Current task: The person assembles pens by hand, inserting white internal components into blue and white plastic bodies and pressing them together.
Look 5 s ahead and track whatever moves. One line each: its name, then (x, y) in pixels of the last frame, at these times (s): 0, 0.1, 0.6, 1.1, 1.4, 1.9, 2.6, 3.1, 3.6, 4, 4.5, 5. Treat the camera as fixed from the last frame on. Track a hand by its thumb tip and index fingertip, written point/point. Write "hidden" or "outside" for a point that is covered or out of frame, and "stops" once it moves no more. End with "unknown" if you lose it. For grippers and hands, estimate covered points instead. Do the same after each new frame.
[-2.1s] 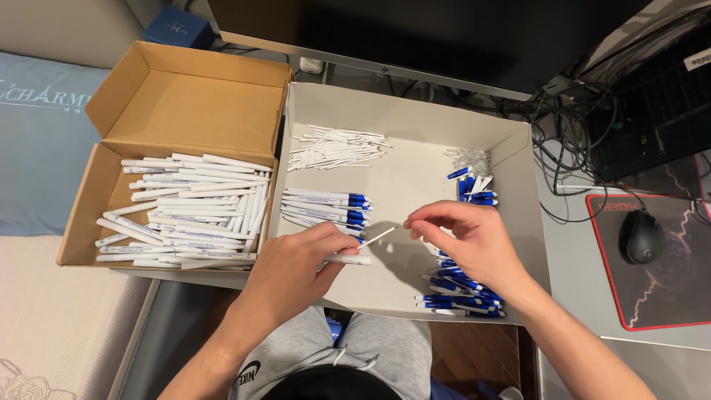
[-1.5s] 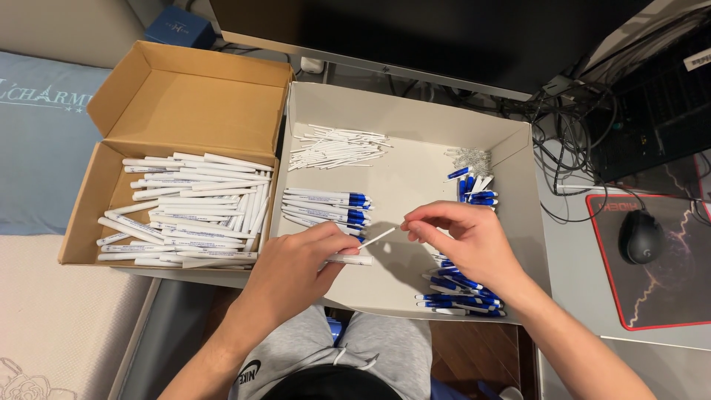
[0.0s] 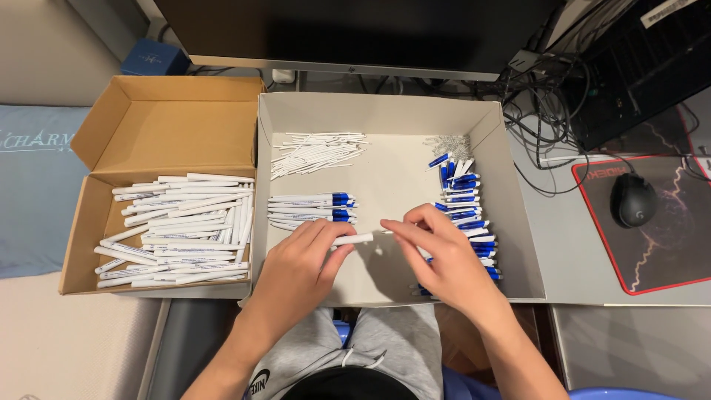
white pen barrel: (344, 240) (345, 241) (351, 249) (346, 246) (296, 225) (307, 242) (315, 248) (310, 252) (320, 256) (299, 238) (295, 246) (295, 245)
blue pen top with white clip: (439, 160) (439, 160) (439, 160) (439, 160) (439, 160) (439, 160) (439, 160) (436, 164) (425, 159) (402, 207) hidden hidden
left hand: (348, 243)/(353, 234) (350, 245)/(354, 235) (355, 255)/(357, 246) (352, 254)/(355, 240) (308, 237)/(282, 188) (314, 250)/(316, 223) (323, 258)/(323, 237) (321, 258)/(318, 239) (315, 260)/(330, 235) (305, 246)/(316, 230) (295, 252)/(315, 244) (295, 253)/(312, 244)
right hand: (398, 236)/(383, 228) (398, 241)/(383, 234) (383, 248)/(378, 235) (417, 230)/(402, 213) (422, 222)/(405, 220) (427, 254)/(429, 255) (419, 258)/(427, 260) (448, 163)/(443, 162) (426, 166)/(428, 159) (393, 215)/(388, 216) (326, 274)/(339, 278) (299, 263)/(297, 280)

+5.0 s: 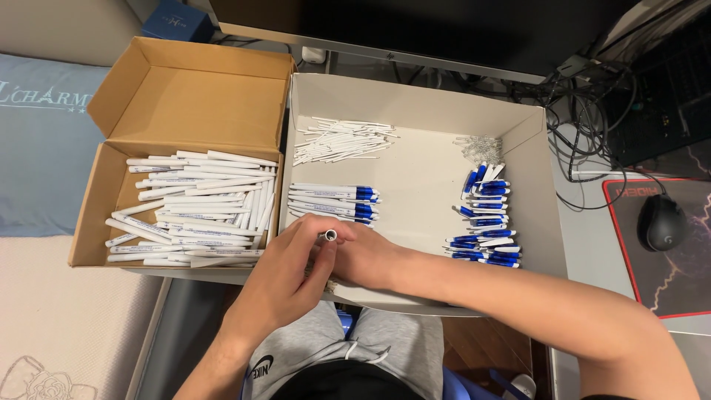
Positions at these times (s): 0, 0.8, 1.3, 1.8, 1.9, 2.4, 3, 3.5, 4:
white pen barrel: (327, 237) (394, 268) (367, 248) (358, 245) (359, 240) (363, 245) (363, 252) (372, 262) (373, 264)
blue pen top with white clip: hidden (470, 265) (509, 237) (460, 229) (467, 228) (459, 230) (445, 238) (437, 247) (432, 248)
left hand: (326, 245)/(345, 237) (400, 267)/(429, 249) (393, 245)/(400, 236) (387, 239)/(391, 240) (388, 237)/(392, 230) (389, 243)/(396, 237) (390, 245)/(398, 240) (370, 256)/(402, 247) (373, 256)/(403, 248)
right hand: (323, 253)/(319, 270) (418, 279)/(414, 270) (453, 236)/(418, 230) (426, 247)/(421, 231) (427, 246)/(420, 229) (425, 247)/(422, 239) (413, 259)/(410, 256) (406, 268)/(398, 265) (406, 268)/(401, 270)

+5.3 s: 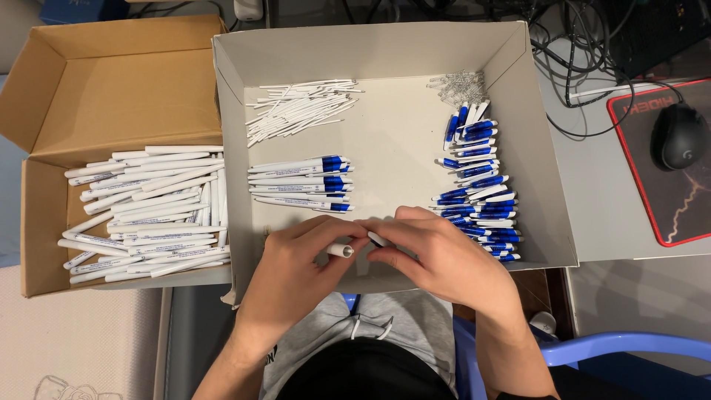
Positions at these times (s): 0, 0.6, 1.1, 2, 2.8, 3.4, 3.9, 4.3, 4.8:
white pen barrel: (337, 250) (338, 251) (340, 251) (345, 253) (316, 215) (303, 220) (336, 234) (329, 247) (319, 246)
blue pen top with white clip: (377, 239) (377, 240) (377, 238) (384, 225) (394, 218) (388, 220) (384, 221) (389, 228) (390, 222)
left hand: (346, 245)/(363, 240) (338, 250)/(362, 242) (336, 252)/(363, 236) (351, 252)/(379, 221) (334, 219)/(332, 211) (325, 220)/(318, 209) (360, 245)/(366, 232) (366, 248)/(365, 244) (348, 228)/(365, 231)
right hand: (372, 254)/(359, 239) (372, 254)/(367, 251) (371, 250)/(374, 247) (381, 237)/(376, 223) (387, 226)/(371, 214) (353, 219)/(358, 225) (362, 236)/(364, 231) (369, 238)/(364, 237) (398, 232)/(379, 215)

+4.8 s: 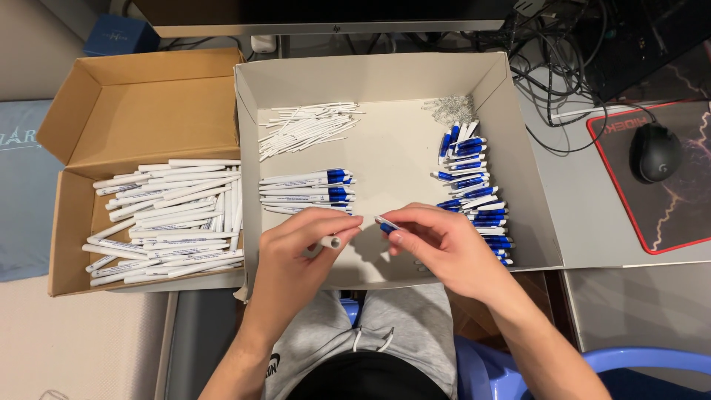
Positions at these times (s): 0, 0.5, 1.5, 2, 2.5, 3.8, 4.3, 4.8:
white pen barrel: (324, 243) (337, 247) (345, 253) (347, 251) (355, 260) (357, 264) (353, 265) (350, 264)
blue pen top with white clip: (388, 227) (380, 238) (381, 238) (383, 237) (389, 236) (390, 227) (395, 232) (398, 232)
left hand: (350, 229)/(365, 230) (360, 240)/(370, 244) (362, 248)/(374, 246) (360, 250)/(376, 241) (359, 257)/(375, 250) (349, 256)/(381, 229) stops
right hand: (395, 235)/(378, 221) (382, 255)/(371, 234) (378, 250)/(370, 230) (379, 250)/(370, 228) (385, 244)/(379, 229) (397, 227)/(373, 210) (396, 237)/(375, 215) (391, 238)/(380, 217)

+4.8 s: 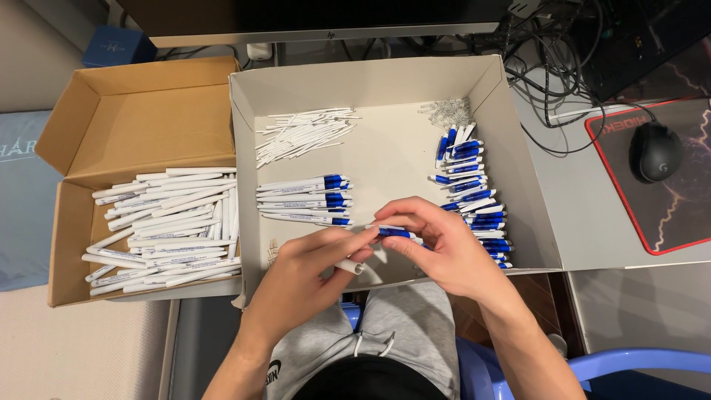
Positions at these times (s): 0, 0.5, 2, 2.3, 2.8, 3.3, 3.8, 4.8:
white pen barrel: (347, 266) (331, 231) (347, 237) (346, 237) (346, 234) (349, 238) (359, 241) (358, 235)
left hand: (345, 261)/(377, 234) (343, 238)/(340, 224) (358, 239)/(361, 230) (359, 242)/(358, 226) (355, 237)/(361, 229) stops
right hand: (387, 239)/(377, 218) (393, 234)/(391, 219) (388, 241)/(379, 227) (383, 241)/(373, 230) (387, 237)/(365, 220) (388, 232)/(387, 250) (387, 225)/(396, 264) (390, 222)/(388, 250)

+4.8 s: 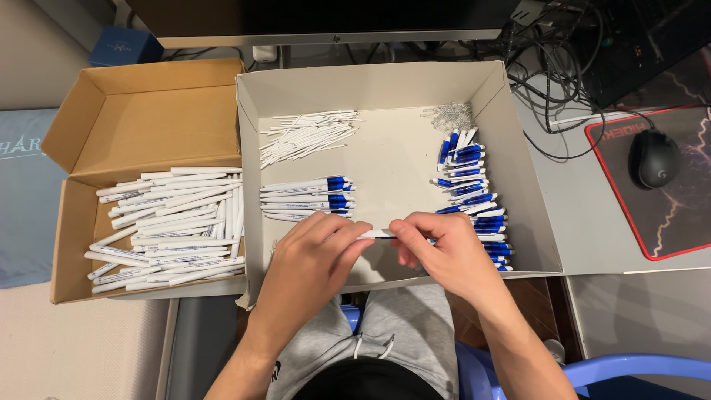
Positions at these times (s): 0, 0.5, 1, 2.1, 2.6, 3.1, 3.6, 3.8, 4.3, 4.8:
left hand: (364, 239)/(370, 230) (369, 248)/(373, 223) (365, 240)/(372, 229) (367, 243)/(369, 232) (368, 250)/(375, 235) (369, 248)/(373, 237) (368, 248)/(376, 232) (368, 248)/(376, 232) (367, 248)/(375, 235) (354, 241)/(370, 215)
right hand: (393, 222)/(391, 250) (395, 229)/(383, 237) (392, 235)/(381, 229) (389, 243)/(380, 227) (391, 228)/(397, 266) (391, 233)/(391, 259) (394, 230)/(402, 267) (390, 238)/(385, 240) (390, 239)/(387, 246) (391, 239)/(385, 231)

